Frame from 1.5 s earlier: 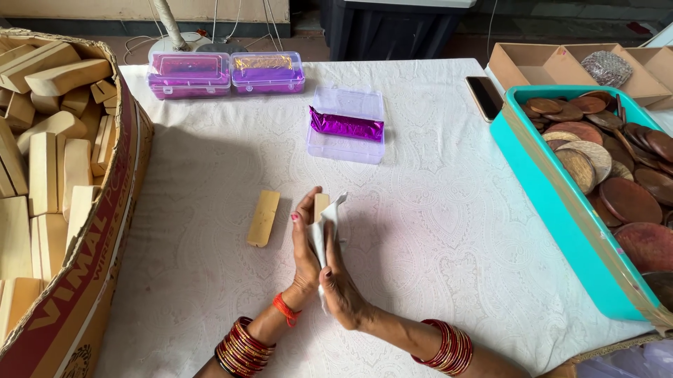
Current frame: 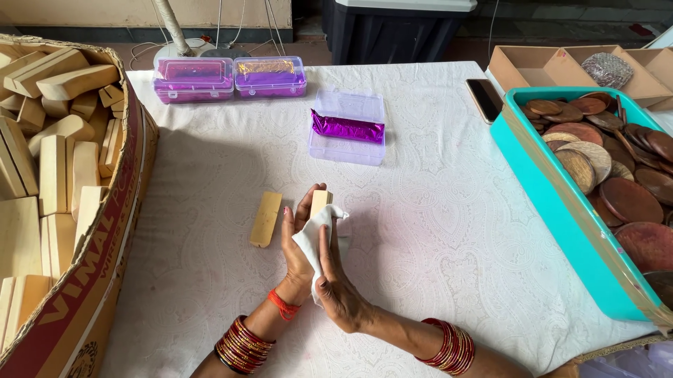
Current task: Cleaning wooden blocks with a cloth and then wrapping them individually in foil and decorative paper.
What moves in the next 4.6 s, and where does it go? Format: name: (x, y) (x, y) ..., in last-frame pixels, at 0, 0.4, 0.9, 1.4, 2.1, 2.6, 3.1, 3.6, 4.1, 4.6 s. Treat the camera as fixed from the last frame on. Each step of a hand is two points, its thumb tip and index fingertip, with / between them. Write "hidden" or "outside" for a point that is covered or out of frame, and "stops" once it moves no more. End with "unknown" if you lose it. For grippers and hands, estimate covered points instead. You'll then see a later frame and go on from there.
white cloth: (316, 237) (325, 228) (320, 227) (323, 229) (321, 241) (320, 221) (322, 219) (327, 215) (337, 205) (333, 208)
pale wooden block: (320, 213) (327, 214) (322, 211) (329, 211) (325, 219) (328, 207) (326, 227) (324, 247) stops
left hand: (285, 207)/(318, 187) (292, 212)/(327, 196) (290, 212)/(319, 193) (296, 224)/(327, 201) (306, 226)/(318, 201) (313, 214)/(324, 196) (310, 215)/(327, 201) (317, 219)/(333, 209) (324, 217)/(341, 207) (323, 217)/(338, 209)
right hand: (322, 282)/(329, 227) (327, 271)/(337, 221) (320, 272)/(322, 222) (331, 266)/(339, 219) (329, 271)/(339, 225) (323, 258)/(335, 212) (325, 258)/(338, 208) (329, 255)/(343, 204) (336, 248)/(349, 196) (332, 250)/(346, 196)

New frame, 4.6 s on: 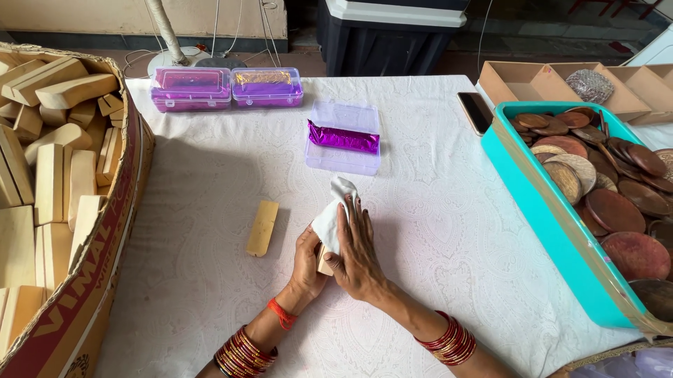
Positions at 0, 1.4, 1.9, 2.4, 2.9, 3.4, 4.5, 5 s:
white cloth: (331, 216) (328, 225) (311, 234) (302, 243) (298, 249) (300, 245) (321, 222) (309, 233)
pale wooden block: (326, 253) hidden hidden (321, 218) (316, 219) (318, 216) hidden (329, 206)
left hand: (321, 224)/(336, 216) (327, 227)/(339, 220) (316, 234)/(323, 212) (298, 227)/(327, 222) (298, 232)/(326, 217) (293, 229)/(324, 221) (313, 220)/(334, 213) (308, 280)/(319, 213)
right hand: (330, 258)/(344, 204) (331, 268)/(345, 216) (318, 282)/(327, 221) (303, 304)/(305, 240) (301, 311)/(298, 246) (303, 299)/(304, 240) (320, 270)/(332, 212) (307, 286)/(317, 225)

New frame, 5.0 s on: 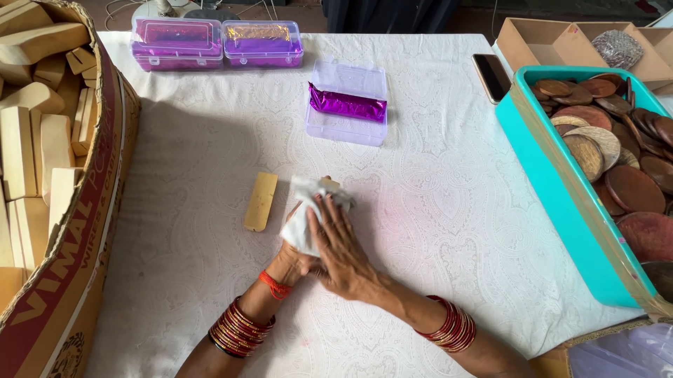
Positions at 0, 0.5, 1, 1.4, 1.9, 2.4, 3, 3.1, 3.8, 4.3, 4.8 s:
white cloth: (306, 216) (302, 223) (297, 226) (360, 192) (339, 140) (347, 146) (344, 144) (347, 140) (349, 112) (339, 158) (350, 198)
pale wooden block: (328, 189) (319, 195) (319, 194) (330, 219) (332, 221) (330, 221) (326, 220) (325, 220) (325, 216) (317, 212) (318, 210)
open clear plastic box: (347, 106) (347, 106) (347, 106) (347, 106) (342, 108) (341, 111) (342, 112) (343, 109) (339, 81) stops
purple foil-wrapped block: (348, 105) (348, 105) (348, 105) (348, 105) (343, 107) (342, 110) (343, 112) (344, 109) (339, 80) stops
left hand: (305, 267)/(316, 196) (304, 198)/(330, 192) (299, 204)/(327, 189) (323, 195)/(342, 192) (326, 196)/(346, 195) (325, 196)/(346, 192) (319, 198)/(339, 192) (318, 197)/(339, 190) (320, 193)/(339, 188) (307, 191)/(327, 182) (309, 191)/(325, 178)
right hand: (304, 272)/(314, 208) (301, 288)/(302, 221) (299, 289)/(297, 222) (369, 163)/(362, 162) (338, 143)/(338, 131) (346, 151)/(347, 141) (342, 148)/(344, 136) (345, 144)/(347, 132) (343, 115)/(344, 107) (341, 146)/(348, 127) (366, 172)/(348, 176)

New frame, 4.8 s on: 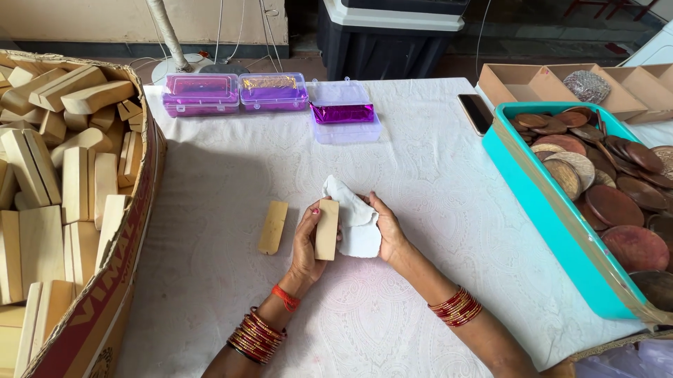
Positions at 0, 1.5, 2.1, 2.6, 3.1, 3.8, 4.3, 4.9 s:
white cloth: (355, 218) (330, 220) (307, 248) (308, 243) (306, 256) (343, 223) (343, 224) (326, 244)
left hand: (318, 212)/(332, 200) (321, 222)/(341, 214) (308, 225)/(321, 204) (294, 225)/(319, 205) (298, 217)/(311, 202) (329, 217)/(346, 213) (331, 219)/(346, 211) (321, 220)/(328, 211)
right hand: (369, 193)/(352, 198) (338, 262)/(338, 213) (316, 284)/(326, 230) (309, 285)/(327, 233) (306, 302)/(313, 245) (334, 260)/(343, 214) (331, 261)/(345, 217) (336, 272)/(344, 227)

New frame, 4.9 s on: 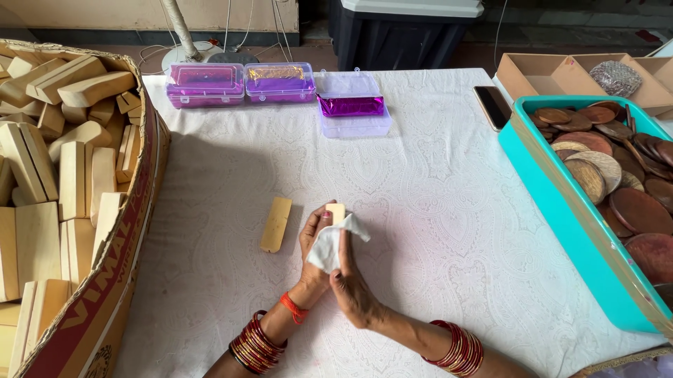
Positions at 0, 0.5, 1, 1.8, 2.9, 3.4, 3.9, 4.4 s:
white cloth: (331, 242) (319, 250) (317, 256) (359, 216) (321, 253) (316, 255) (318, 245) (335, 228)
pale wooden block: (334, 220) (326, 219) (324, 221) (358, 235) (326, 219) (319, 218) (322, 216) (326, 215)
left hand: (328, 216)/(335, 207) (318, 216)/(313, 196) (315, 212)/(320, 202) (352, 232)/(358, 205) (298, 214)/(324, 195) (289, 209)/(316, 187) (290, 210)/(319, 189) (327, 216)/(326, 194)
right hand: (341, 271)/(351, 225) (324, 283)/(334, 234) (322, 288)/(334, 240) (362, 251)/(368, 216) (325, 285)/(334, 234) (317, 295)/(321, 241) (316, 287)/(321, 237) (323, 276)/(331, 225)

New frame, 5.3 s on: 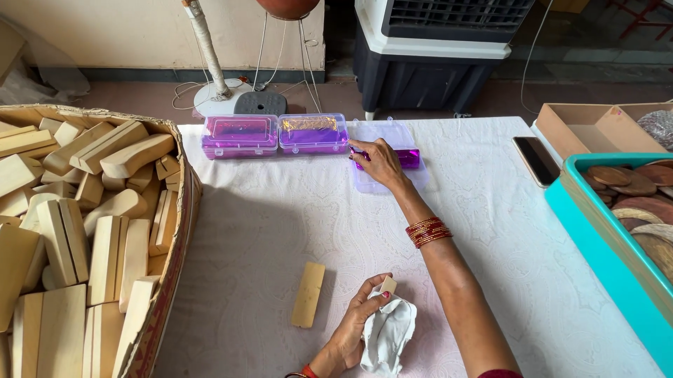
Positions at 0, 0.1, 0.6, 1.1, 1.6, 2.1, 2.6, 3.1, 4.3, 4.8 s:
white cloth: (388, 332) (387, 330) (386, 331) (385, 327) (366, 299) (342, 304) (347, 290) (339, 322) (361, 320) (364, 313)
pale wooden block: (386, 290) (386, 288) (384, 287) (383, 286) (338, 262) (340, 268) (342, 273) (344, 280) (369, 267) hidden
left hand: (387, 294)/(390, 279) (386, 292)/(389, 277) (385, 293)/(386, 276) (385, 291)/(386, 272) (331, 268)/(359, 261) (320, 292)/(348, 266) (337, 304)/(346, 257) (320, 294)/(336, 252) (340, 283)/(362, 258) (347, 288)/(360, 259)
right hand: (352, 157)/(348, 143) (351, 154)/(350, 145) (354, 153)/(355, 148) (357, 160)/(354, 155) (382, 188)/(376, 177) (352, 306)/(354, 266) (356, 317)/(360, 278) (352, 334)/(356, 292) (381, 337)/(388, 280) (385, 332)/(393, 276)

